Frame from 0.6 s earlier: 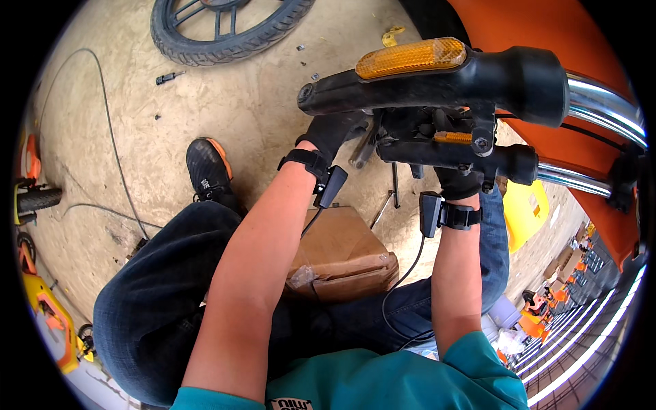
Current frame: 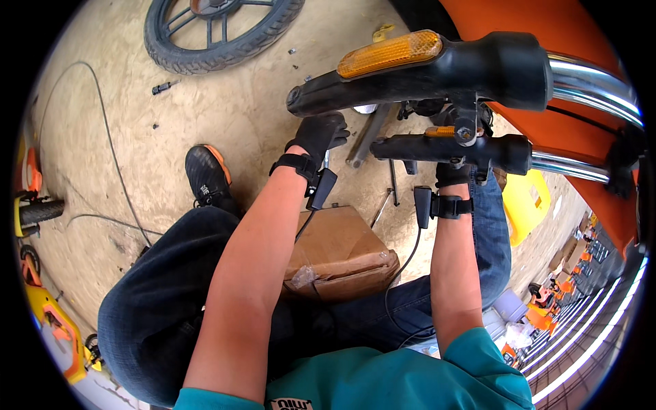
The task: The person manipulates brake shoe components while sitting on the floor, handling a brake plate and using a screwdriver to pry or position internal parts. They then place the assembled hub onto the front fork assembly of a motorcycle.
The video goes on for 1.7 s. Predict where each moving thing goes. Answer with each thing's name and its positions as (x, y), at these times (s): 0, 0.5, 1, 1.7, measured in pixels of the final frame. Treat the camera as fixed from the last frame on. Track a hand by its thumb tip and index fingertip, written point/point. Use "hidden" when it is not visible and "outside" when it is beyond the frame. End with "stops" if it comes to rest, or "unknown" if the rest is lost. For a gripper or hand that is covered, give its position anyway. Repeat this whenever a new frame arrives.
black round brake plate assembly: (439, 113) (435, 95) stops
thin dark screwdriver: (394, 182) (392, 170) (391, 160) (410, 206)
left hand: (343, 115)/(345, 116) (315, 144)/(316, 145) (306, 150)/(302, 134) (320, 206)/(307, 165)
right hand: (457, 133)/(445, 122) (364, 156)/(366, 146) (363, 157)/(363, 156) (371, 198)/(373, 191)

